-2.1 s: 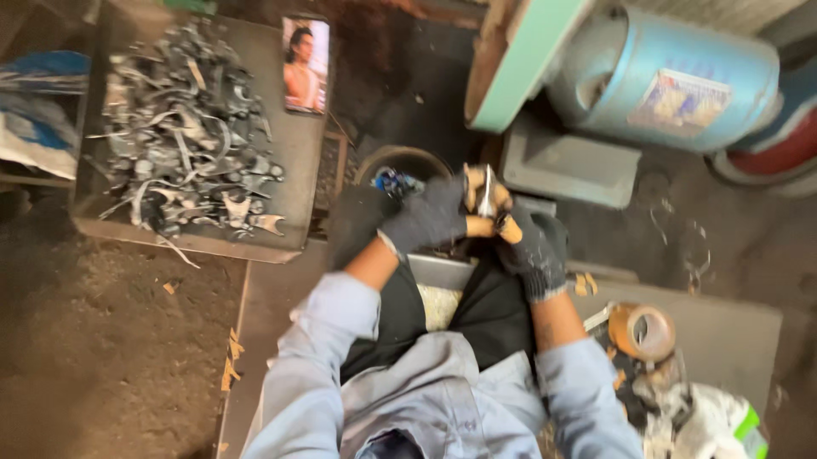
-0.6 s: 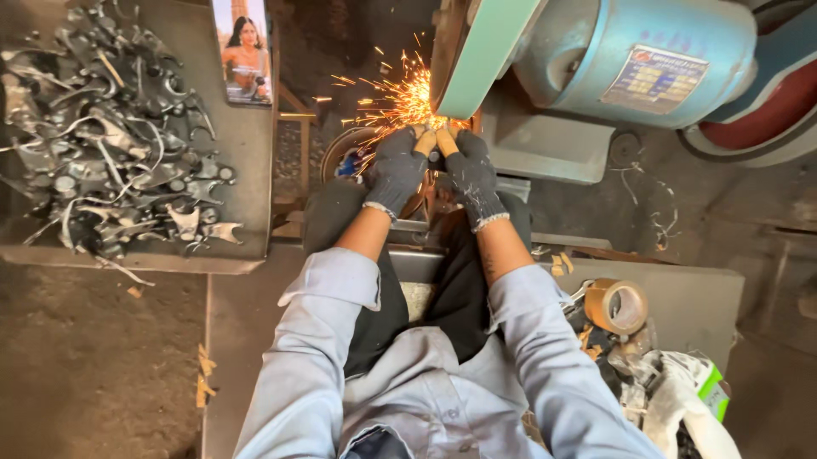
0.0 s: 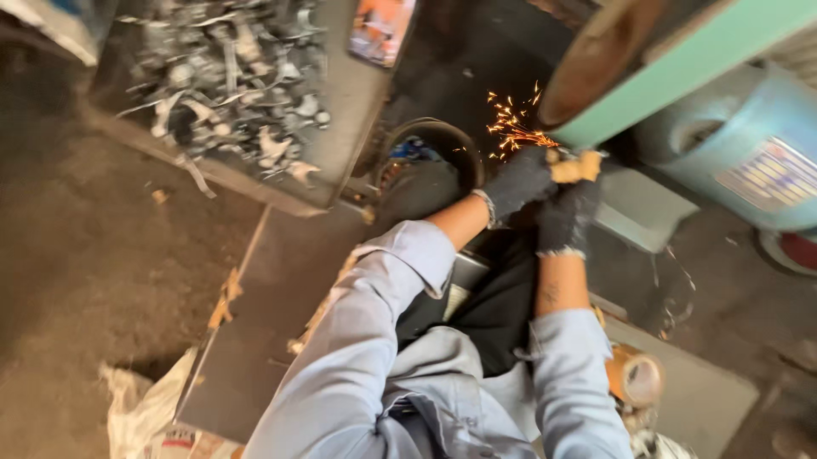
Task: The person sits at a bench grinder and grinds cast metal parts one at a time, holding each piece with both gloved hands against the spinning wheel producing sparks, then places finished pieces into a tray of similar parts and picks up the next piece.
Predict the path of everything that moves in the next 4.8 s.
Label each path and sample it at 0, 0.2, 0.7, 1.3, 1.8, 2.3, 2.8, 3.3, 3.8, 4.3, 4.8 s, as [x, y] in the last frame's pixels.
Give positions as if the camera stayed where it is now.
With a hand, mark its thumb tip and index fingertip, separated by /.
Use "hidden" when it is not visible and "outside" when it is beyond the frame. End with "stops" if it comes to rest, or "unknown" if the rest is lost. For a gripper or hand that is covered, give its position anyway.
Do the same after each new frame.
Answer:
cast metal fork part: [310, 112] [310, 112] [457, 149] [544, 178] [550, 156] [556, 152] [574, 166] [548, 182] [552, 154] [550, 157] [544, 149]
left hand: [577, 166]/[570, 169] [455, 136]/[461, 114] [446, 178]/[444, 152] [526, 191]/[529, 179] [525, 168]/[527, 168] [542, 155]/[542, 154] [564, 170]/[557, 171] [527, 190]/[527, 179] [524, 174]/[523, 161] [541, 166]/[536, 153] [521, 162]/[528, 156]
right hand: [596, 152]/[576, 146] [561, 184]/[564, 174] [470, 205]/[476, 179] [522, 208]/[528, 181] [547, 170]/[534, 164] [555, 161]/[544, 158] [575, 181]/[577, 168] [546, 185]/[574, 172] [541, 162]/[539, 165] [559, 166]/[539, 149] [538, 154]/[534, 157]

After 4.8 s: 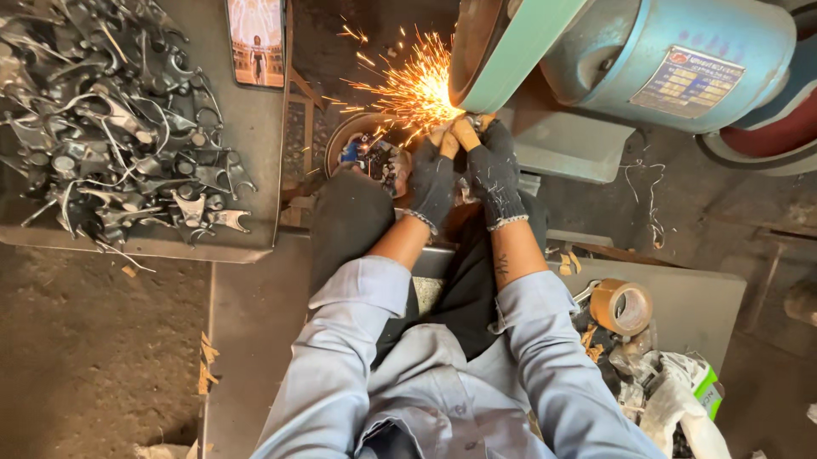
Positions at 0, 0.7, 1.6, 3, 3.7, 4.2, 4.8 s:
cast metal fork part: [460, 119] [480, 119] [481, 150] [476, 179] [467, 137] [471, 142] [485, 128]
left hand: [450, 135]/[456, 125] [473, 128]/[473, 119] [484, 187]/[484, 150] [480, 214]/[484, 169] [467, 139]/[475, 134] [473, 170]/[475, 139] [487, 147]/[469, 131]
right hand: [461, 123]/[459, 126] [490, 126]/[482, 121] [470, 186]/[468, 138] [480, 199]/[472, 173] [469, 140]/[458, 135] [479, 148]/[465, 140] [503, 136]/[494, 127]

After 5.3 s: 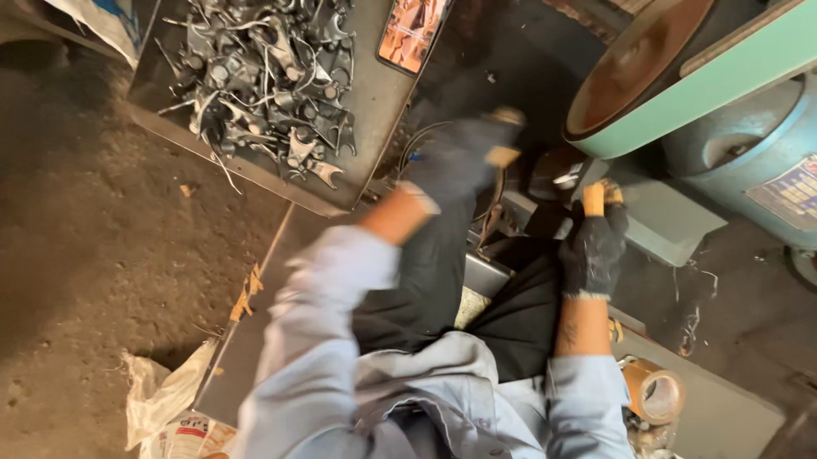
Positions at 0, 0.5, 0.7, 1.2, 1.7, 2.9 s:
cast metal fork part: [342, 133] [353, 90] [394, 101] [536, 206] [558, 160] [587, 183]
left hand: [505, 156]/[510, 131] [369, 98]/[368, 95] [374, 121]/[375, 94] [529, 218]/[521, 208] [537, 176]/[543, 173] [577, 193]/[581, 169]
right hand: [600, 189]/[605, 178] [472, 235]/[486, 210] [476, 233]/[482, 216] [550, 210]/[535, 192] [559, 162]/[543, 158] [590, 200]/[611, 183]

